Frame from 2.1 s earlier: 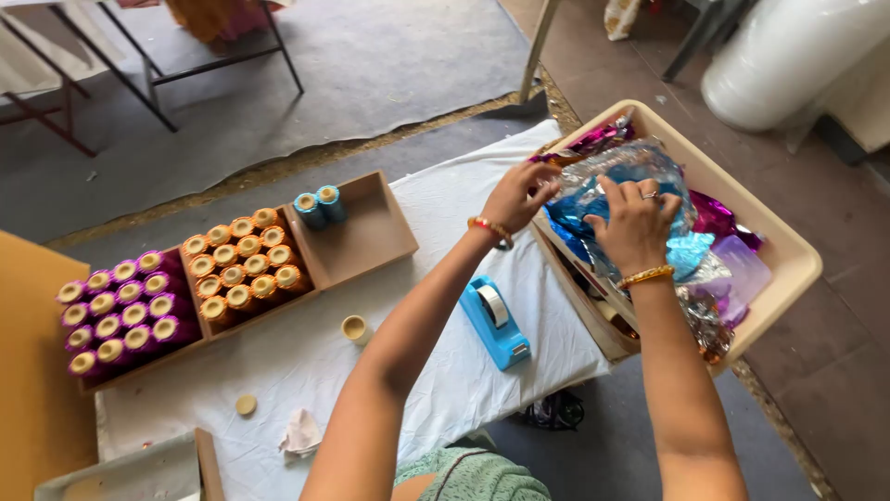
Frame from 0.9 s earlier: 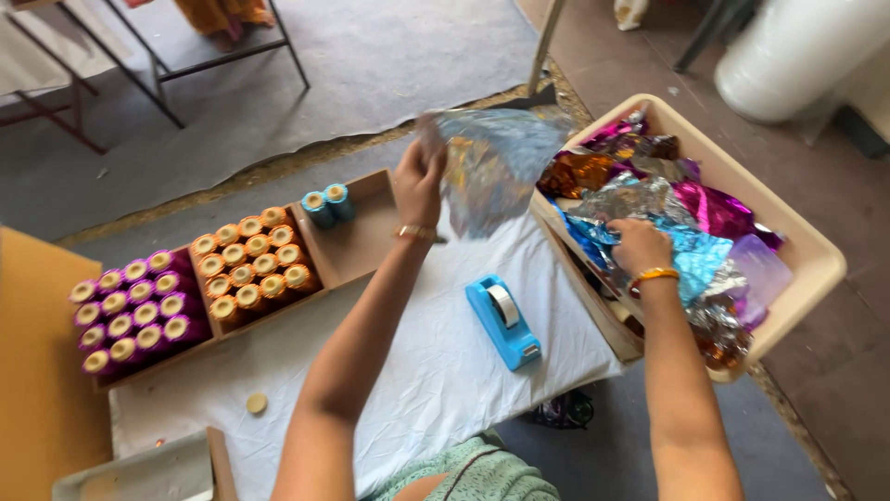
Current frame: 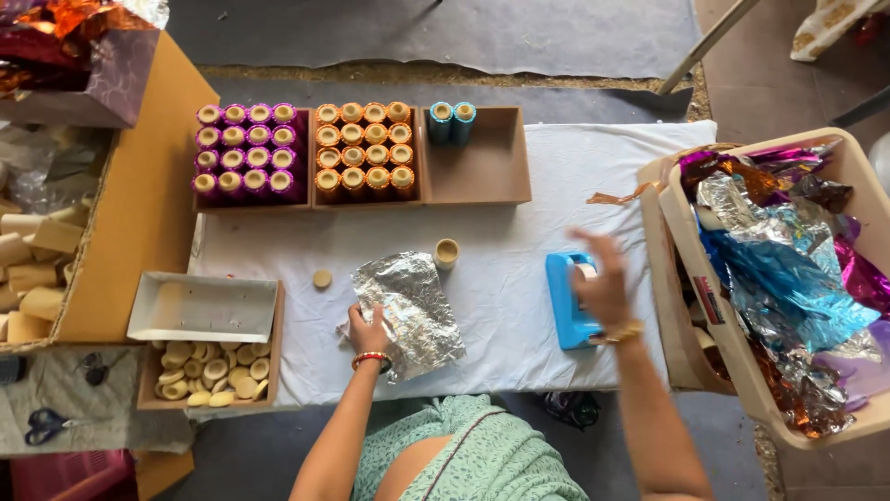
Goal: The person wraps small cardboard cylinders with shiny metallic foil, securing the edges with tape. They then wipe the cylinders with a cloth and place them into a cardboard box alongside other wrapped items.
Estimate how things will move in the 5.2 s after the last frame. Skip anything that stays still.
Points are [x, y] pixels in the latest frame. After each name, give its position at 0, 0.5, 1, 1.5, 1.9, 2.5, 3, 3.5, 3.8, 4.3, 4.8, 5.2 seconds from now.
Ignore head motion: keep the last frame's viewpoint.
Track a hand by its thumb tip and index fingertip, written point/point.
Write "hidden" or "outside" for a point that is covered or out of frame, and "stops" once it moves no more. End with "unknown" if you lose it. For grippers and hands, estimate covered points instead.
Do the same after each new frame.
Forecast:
blue and silver foil sheet: [407, 315] [414, 319] [430, 299] [434, 274] [435, 276] [439, 269] [444, 267] stops
cardboard cylinder: [446, 253] [452, 261] [474, 248] [441, 306] [441, 305] [452, 301] [454, 298] [456, 299] [454, 298] [454, 298] [457, 296] [459, 292]
left hand: [378, 304]/[362, 303] [385, 328]/[345, 296] [406, 301]/[407, 276] [408, 319]/[408, 285] [421, 343]/[439, 327] [432, 314]/[432, 309] [437, 309]/[433, 301] [440, 304]/[431, 295] [441, 303]/[434, 289] [433, 301]/[427, 287] [434, 308]/[444, 298] [452, 307]/[463, 294]
right hand: [578, 265]/[572, 232] [446, 279]/[456, 250] [462, 260]/[477, 237] [457, 324]/[446, 296] [456, 327]/[448, 291] [465, 330]/[464, 289] [470, 306]/[471, 295] [473, 303]/[474, 293] [474, 304]/[473, 293] [474, 304]/[474, 291] [475, 303]/[475, 292] [476, 295]/[476, 290]

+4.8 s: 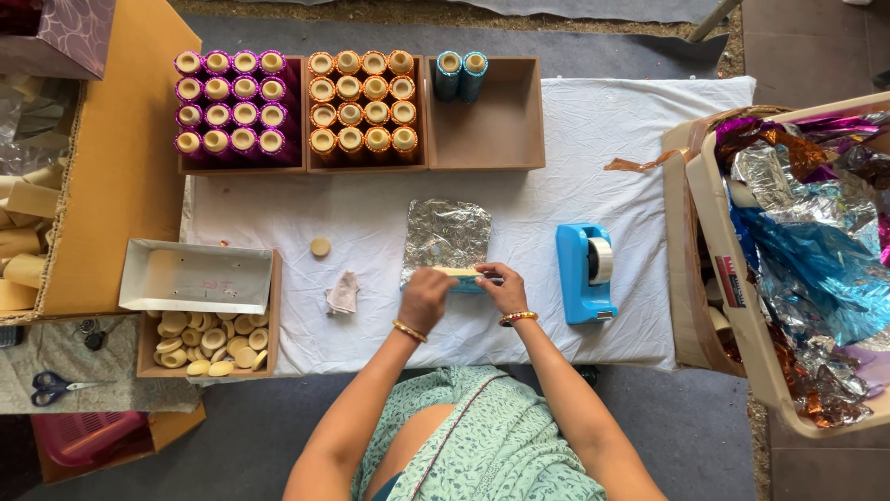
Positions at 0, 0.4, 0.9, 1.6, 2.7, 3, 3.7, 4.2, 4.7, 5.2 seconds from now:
blue and silver foil sheet: [448, 241] [448, 239] [449, 235] [448, 231] [456, 251] [456, 253] [466, 255] [464, 257] [461, 258] [451, 247]
left hand: [435, 286]/[446, 276] [454, 285]/[466, 272] [452, 274]/[466, 259] [453, 261]/[455, 246] [456, 279]/[457, 259] [454, 274]/[458, 256] [457, 263]/[457, 249] [462, 245]/[463, 241] [463, 258]/[467, 235] [460, 270]/[466, 257]
right hand: [477, 280]/[478, 268] [479, 271]/[478, 265] [472, 279]/[469, 266] [472, 266]/[474, 248] [475, 271]/[475, 259] stops

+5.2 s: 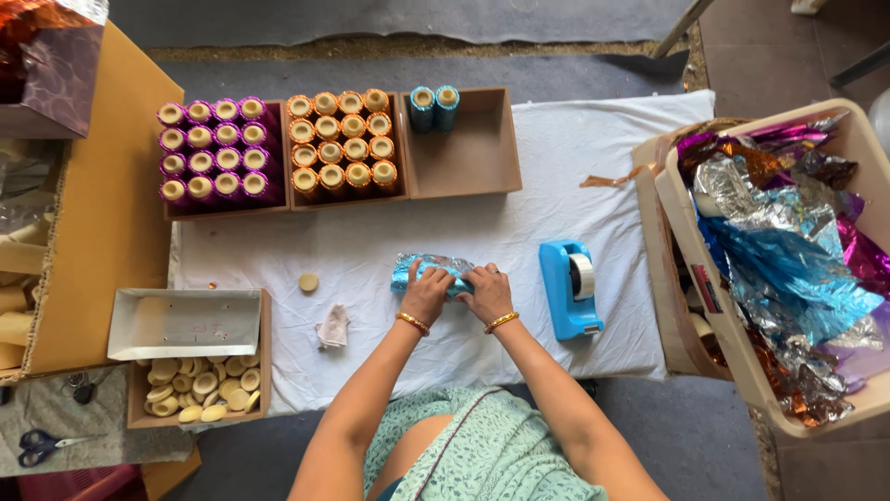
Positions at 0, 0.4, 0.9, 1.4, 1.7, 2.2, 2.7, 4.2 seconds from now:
blue and silver foil sheet: [438, 271] [438, 271] [439, 278] [447, 280] [451, 284] [453, 286] [446, 284] [442, 278]
left hand: [449, 293]/[453, 281] [446, 295]/[454, 281] [446, 290]/[455, 277] [447, 296]/[453, 269] [446, 294]/[446, 279] [444, 294]/[445, 282] [441, 288]/[449, 275] [430, 281]/[396, 241]
right hand: [458, 298]/[462, 279] [458, 264]/[460, 260] [457, 271]/[458, 270] [462, 272]/[458, 276] [463, 275]/[457, 279] [465, 298]/[463, 280] [445, 295]/[450, 267] [454, 298]/[455, 271]

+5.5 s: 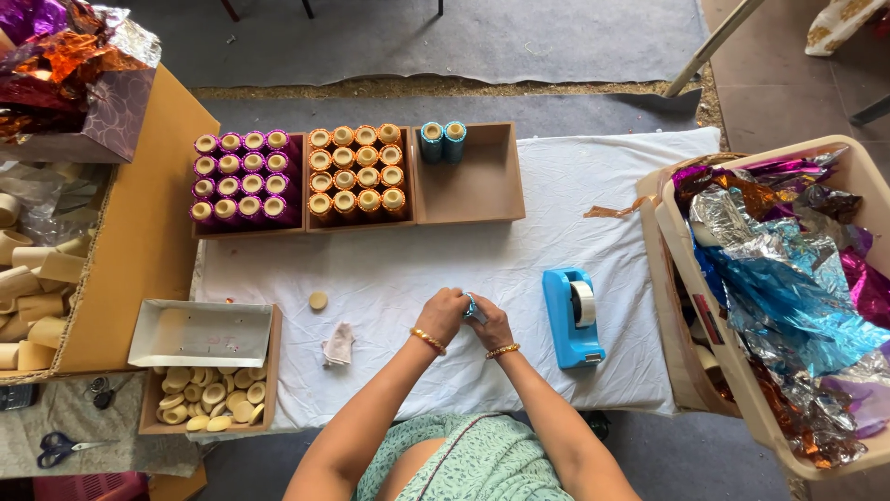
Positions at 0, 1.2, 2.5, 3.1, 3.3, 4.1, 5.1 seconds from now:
blue and silver foil sheet: [470, 308] [471, 312] [450, 299] stops
cardboard cylinder: [470, 308] [471, 312] [450, 299] stops
left hand: [460, 313]/[463, 311] [474, 334]/[479, 295] [409, 256]/[405, 243] [360, 222]/[386, 219] [378, 235]/[393, 227] [448, 301]/[457, 283] [443, 296]/[451, 272]
right hand: [465, 317]/[468, 292] [467, 319]/[472, 296] [451, 313]/[456, 290] [454, 310]/[459, 287] [454, 303]/[459, 279] [450, 306]/[453, 282] [448, 308]/[453, 281]

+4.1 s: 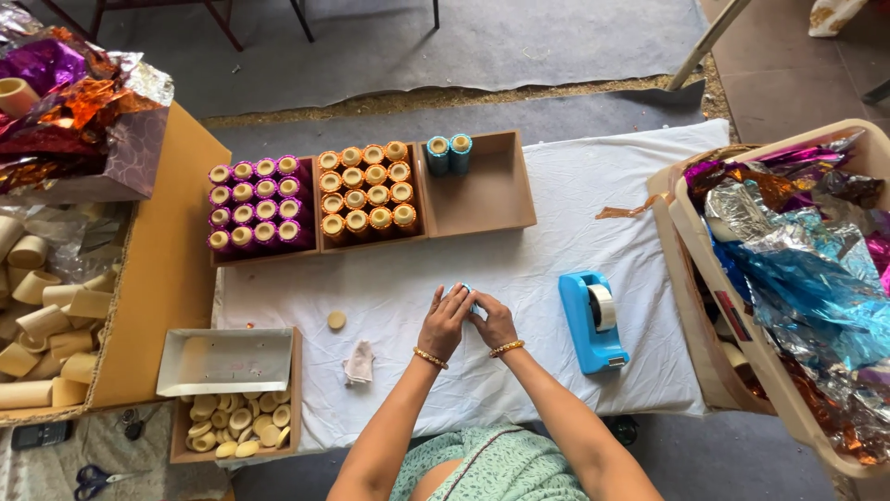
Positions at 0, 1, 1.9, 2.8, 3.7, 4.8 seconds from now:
blue and silver foil sheet: [469, 299] [467, 300] [461, 297] [459, 301] [457, 301] [442, 308]
cardboard cylinder: [469, 299] [467, 300] [461, 297] [459, 301] [457, 301] [442, 308]
left hand: [465, 309]/[472, 290] [459, 304]/[466, 280] [454, 306]/[460, 295] [450, 312]/[460, 298] [446, 307]/[445, 278] [444, 322]/[435, 295]
right hand: [467, 313]/[468, 289] [465, 315]/[468, 288] [465, 314]/[465, 286] [463, 316]/[462, 290] [463, 315]/[462, 289] [448, 320]/[446, 288]

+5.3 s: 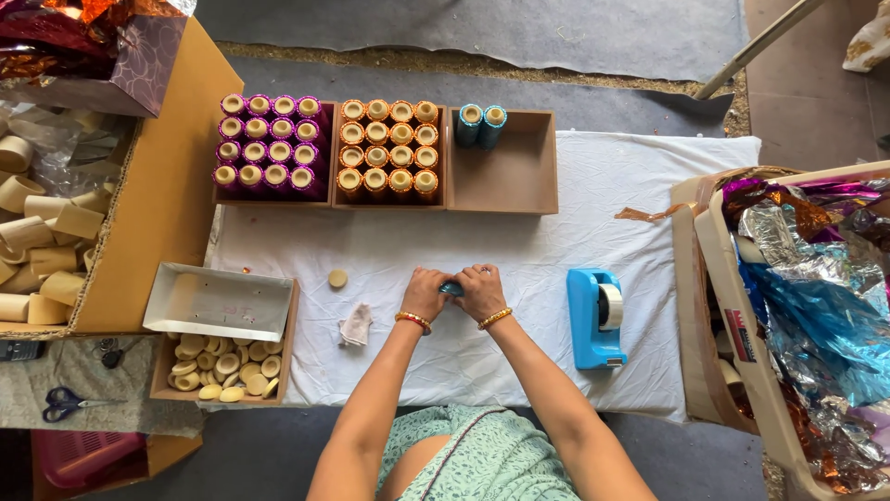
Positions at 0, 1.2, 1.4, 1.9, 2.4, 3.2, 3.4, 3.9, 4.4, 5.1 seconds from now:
strip of clear tape: hidden hidden hidden [607, 332] [607, 345] [606, 363] [604, 366] [604, 362] hidden hidden
right hand: [447, 298]/[455, 279] [610, 323]/[609, 315] [624, 342]/[625, 341] [610, 343]/[608, 345] [610, 352]/[617, 348] [601, 369]/[609, 363] [602, 374]/[605, 366] [609, 364]/[606, 364] [553, 369]/[552, 373] [465, 282]/[465, 282]

